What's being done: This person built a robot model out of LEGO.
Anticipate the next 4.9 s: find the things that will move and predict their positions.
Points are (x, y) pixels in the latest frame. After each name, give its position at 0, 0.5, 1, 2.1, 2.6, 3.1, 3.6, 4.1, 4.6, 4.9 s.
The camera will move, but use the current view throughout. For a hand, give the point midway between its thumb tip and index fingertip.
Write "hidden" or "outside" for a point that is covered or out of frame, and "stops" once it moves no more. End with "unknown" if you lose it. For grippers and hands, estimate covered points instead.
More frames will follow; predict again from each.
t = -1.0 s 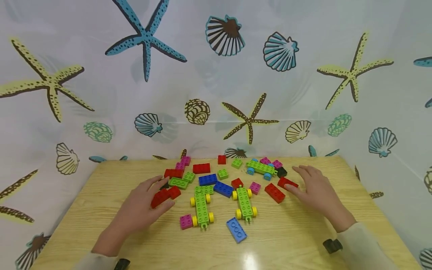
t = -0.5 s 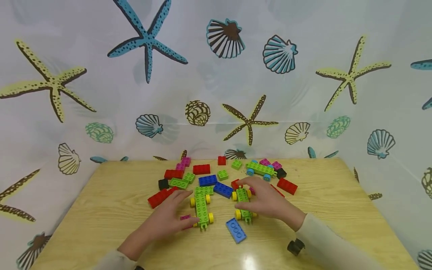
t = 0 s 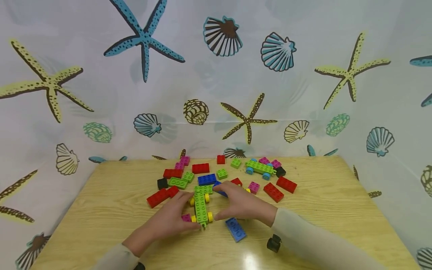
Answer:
green LEGO car base with yellow wheels: (200, 208) (201, 208) (202, 209) (202, 211) (206, 218) (225, 243) (231, 251) (229, 231) (228, 225) (227, 225)
light blue rectangular LEGO brick: (236, 230) (236, 230) (236, 230) (236, 230) (236, 230) (236, 230) (233, 225) (229, 206) (228, 202) (228, 200)
left hand: (191, 201) (189, 203) (189, 204) (190, 205) (194, 210) (211, 232) (218, 239) (217, 222) (215, 215) (213, 218)
right hand: (202, 195) (197, 199) (196, 201) (195, 203) (198, 208) (215, 230) (220, 238) (219, 222) (218, 214) (218, 213)

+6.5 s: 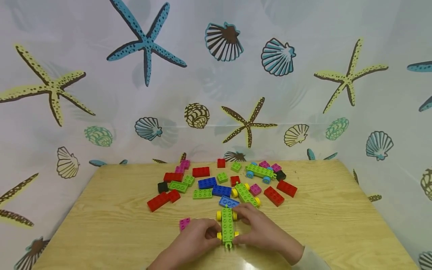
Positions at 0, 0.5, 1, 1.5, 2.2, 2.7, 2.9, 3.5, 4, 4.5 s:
small pink square LEGO brick: (255, 190) (255, 190) (255, 190) (255, 189) (253, 191) (254, 189) (254, 187) (245, 190) (237, 199) (228, 212)
right hand: (218, 215) (228, 203) (239, 181) (237, 180) (237, 185) (237, 184) (237, 182) (228, 185) (222, 193) (214, 205)

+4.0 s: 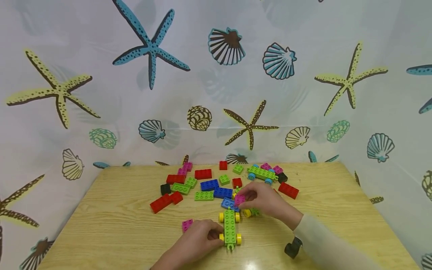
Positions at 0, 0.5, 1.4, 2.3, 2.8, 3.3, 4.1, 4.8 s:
small pink square LEGO brick: (240, 200) (231, 213) (229, 217) (230, 218) (230, 217) (229, 216) (225, 216) (220, 217)
left hand: (214, 227) (214, 227) (214, 228) (214, 228) (214, 228) (213, 227) (209, 227) (205, 227)
right hand: (224, 195) (216, 207) (215, 210) (215, 210) (215, 209) (215, 208) (217, 204) (207, 190)

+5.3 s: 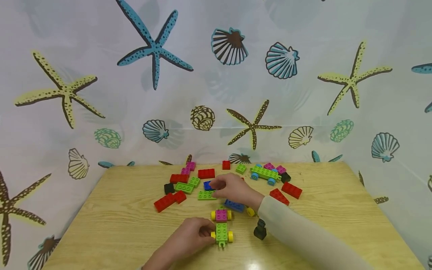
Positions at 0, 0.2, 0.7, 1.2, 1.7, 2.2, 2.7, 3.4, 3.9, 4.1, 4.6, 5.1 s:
green rectangular LEGO brick: (207, 195) (207, 195) (207, 195) (207, 195) (208, 196) (209, 195) (212, 192) (217, 202) (217, 209) stops
left hand: (205, 227) (203, 225) (202, 224) (202, 224) (202, 224) (202, 225) (203, 224) (203, 223) (201, 213) stops
right hand: (200, 184) (199, 184) (197, 185) (198, 188) (199, 190) (201, 189) (204, 187) (208, 193) (209, 199) (208, 200) (206, 199) (205, 202)

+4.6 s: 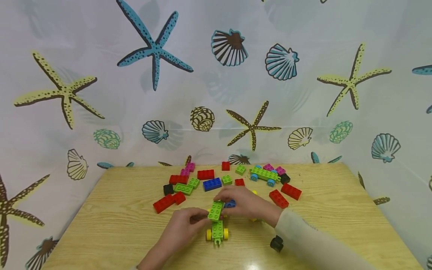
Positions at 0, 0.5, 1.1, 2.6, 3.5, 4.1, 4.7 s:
left hand: (201, 210) (202, 212) (201, 226) stops
right hand: (206, 200) (205, 203) (204, 203) (203, 203) (212, 192) (228, 177) (226, 175)

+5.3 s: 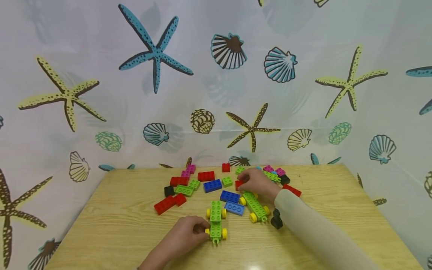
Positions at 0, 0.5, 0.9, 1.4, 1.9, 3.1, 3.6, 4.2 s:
small red square LEGO brick: (239, 184) (239, 184) (239, 181) (231, 187) (221, 196) (216, 202) stops
right hand: (224, 179) (224, 181) (223, 177) (216, 182) (207, 190) (202, 194) stops

